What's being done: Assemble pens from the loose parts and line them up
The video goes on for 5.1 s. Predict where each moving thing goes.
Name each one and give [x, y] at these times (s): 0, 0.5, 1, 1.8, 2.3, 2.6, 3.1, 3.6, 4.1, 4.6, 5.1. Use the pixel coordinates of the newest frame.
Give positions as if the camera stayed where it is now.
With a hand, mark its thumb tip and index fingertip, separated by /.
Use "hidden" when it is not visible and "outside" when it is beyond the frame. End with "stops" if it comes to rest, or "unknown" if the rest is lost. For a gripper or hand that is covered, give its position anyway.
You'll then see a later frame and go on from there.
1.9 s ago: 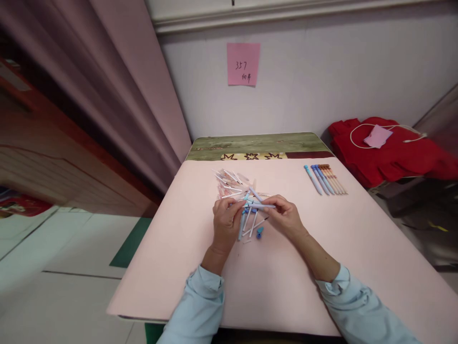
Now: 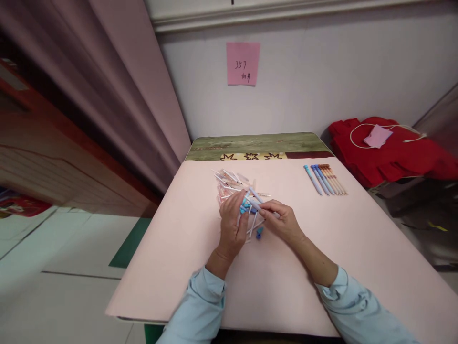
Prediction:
light blue pen barrel with refill: [258, 206] [277, 193] [275, 192] [271, 193] [269, 193] [267, 196] [281, 193] [289, 203] [302, 209] stops
left hand: [246, 214]/[242, 193] [240, 208]/[242, 206] [233, 205]/[233, 204] [215, 201]/[213, 202] [224, 219]/[224, 219] [230, 223]/[234, 224] [231, 223]/[235, 223] [232, 223]/[235, 225] [230, 221]/[233, 223] [241, 214]/[240, 215] [234, 216]/[234, 218]
right hand: [261, 212]/[257, 209] [275, 198]/[272, 196] [275, 197]/[273, 197] [275, 199]/[271, 199] [273, 200]/[270, 200] [271, 201]/[268, 202] [285, 200]/[284, 199] [298, 206]/[294, 204] [261, 214]/[258, 214] [252, 221]/[249, 218] [257, 214]/[255, 215]

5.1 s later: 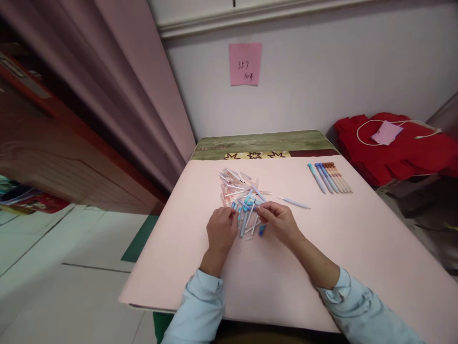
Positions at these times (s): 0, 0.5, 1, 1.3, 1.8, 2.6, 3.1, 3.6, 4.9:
blue pen top section: hidden hidden hidden hidden hidden hidden hidden [247, 201] [258, 205]
left hand: [236, 213]/[236, 215] [237, 218]/[237, 220] [228, 200]/[231, 201] [243, 203]/[248, 204] [246, 205]/[247, 207] [243, 205]/[246, 207] [241, 204]/[248, 202] [252, 202]/[249, 199] [256, 209]/[260, 204]
right hand: [259, 211]/[257, 212] [270, 199]/[268, 196] [275, 195]/[276, 197] [273, 197]/[274, 200] [272, 197]/[271, 200] [271, 198]/[271, 200] [271, 198]/[272, 201] [269, 201]/[269, 198] [269, 206]/[262, 204]

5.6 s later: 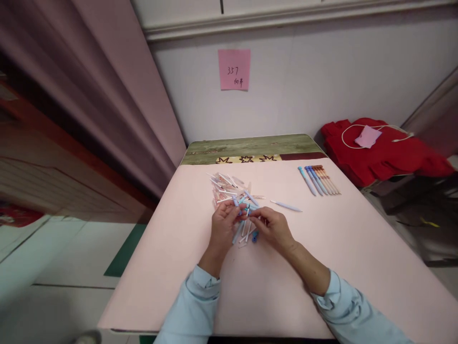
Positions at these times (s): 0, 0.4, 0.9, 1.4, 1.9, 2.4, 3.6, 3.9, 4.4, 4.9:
blue pen top section: [243, 209] [241, 209] [253, 215] [254, 212] [251, 214] [236, 207] [232, 206] stops
left hand: [241, 207]/[238, 203] [243, 208]/[245, 206] [255, 218]/[253, 213] [254, 216]/[250, 213] [254, 218]/[251, 214] [237, 205]/[235, 207] [231, 203]/[231, 204] [235, 204]/[234, 204] stops
right hand: [253, 218]/[251, 217] [256, 214]/[252, 211] [255, 219]/[251, 212] [257, 214]/[258, 209] [253, 216]/[248, 216] [256, 212]/[252, 213] [261, 214]/[258, 210] stops

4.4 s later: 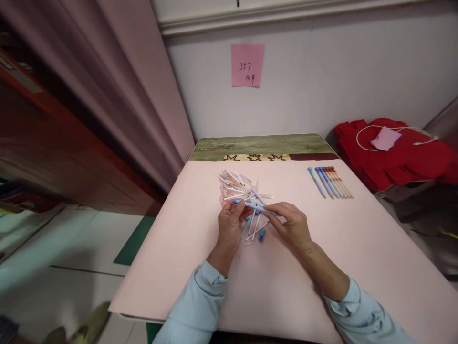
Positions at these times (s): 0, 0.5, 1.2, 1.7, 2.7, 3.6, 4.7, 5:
blue pen top section: [243, 203] [240, 202] [244, 203] [242, 202] [257, 210] stops
left hand: [246, 202]/[242, 202] [243, 201]/[240, 202] [245, 202]/[243, 203] [245, 204]/[242, 201] [258, 213]/[258, 207] [261, 212]/[256, 207] [261, 216]/[264, 210] [258, 211]/[259, 210]
right hand: [267, 213]/[265, 209] [268, 211]/[266, 208] [268, 212]/[265, 209] [288, 202]/[285, 200] [270, 209]/[268, 207] [264, 211]/[262, 211] [264, 210]/[262, 216] [262, 212]/[259, 214]

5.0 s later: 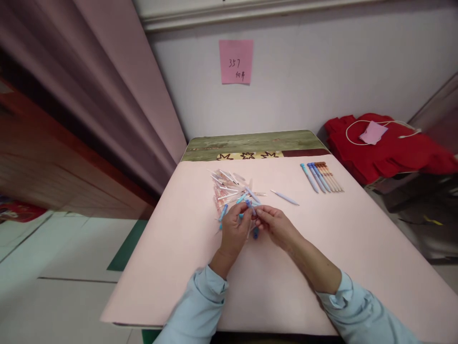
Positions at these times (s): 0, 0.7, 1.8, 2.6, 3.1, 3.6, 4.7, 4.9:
blue pen top section: [250, 206] [237, 202] [239, 202] [239, 205] [243, 208] [235, 204] [224, 200] [223, 200]
left hand: [251, 210]/[252, 209] [240, 203]/[239, 205] [245, 205]/[242, 202] [247, 206]/[243, 204] [248, 208]/[246, 206] [238, 204]/[237, 204] [223, 201]/[223, 200] [224, 201]/[224, 201]
right hand: [256, 210]/[253, 213] [256, 212]/[253, 214] [261, 207]/[260, 209] [259, 214]/[258, 214] [257, 215]/[257, 213] [259, 210]/[261, 213] [247, 240]/[248, 242] [247, 242]/[249, 245]

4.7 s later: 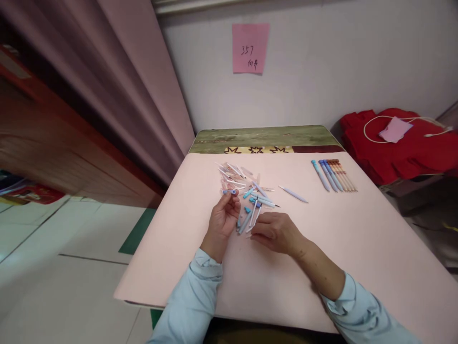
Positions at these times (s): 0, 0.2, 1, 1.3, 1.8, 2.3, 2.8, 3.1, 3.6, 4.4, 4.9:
blue pen top section: [231, 192] [230, 193] [228, 192] [226, 191] [229, 193] [237, 195] [246, 198] [244, 198] [250, 200] [253, 203] [253, 203]
left hand: [229, 193]/[230, 192] [231, 194]/[230, 194] [228, 192]/[228, 192] [226, 192]/[227, 191] [228, 192]/[229, 192] [238, 196]/[238, 195] [247, 199]/[247, 198] [242, 201]/[245, 194] [251, 201]/[251, 200] [260, 205]/[258, 203] [260, 205]/[258, 204]
right hand: [252, 233]/[254, 236] [252, 235]/[254, 238] [274, 210]/[274, 213] [270, 215]/[267, 217] [266, 223]/[265, 223] [262, 219]/[264, 220] [267, 203]/[270, 203] [268, 205]/[269, 202] [269, 203]/[268, 204] [266, 207]/[264, 206] [266, 207]/[264, 205]

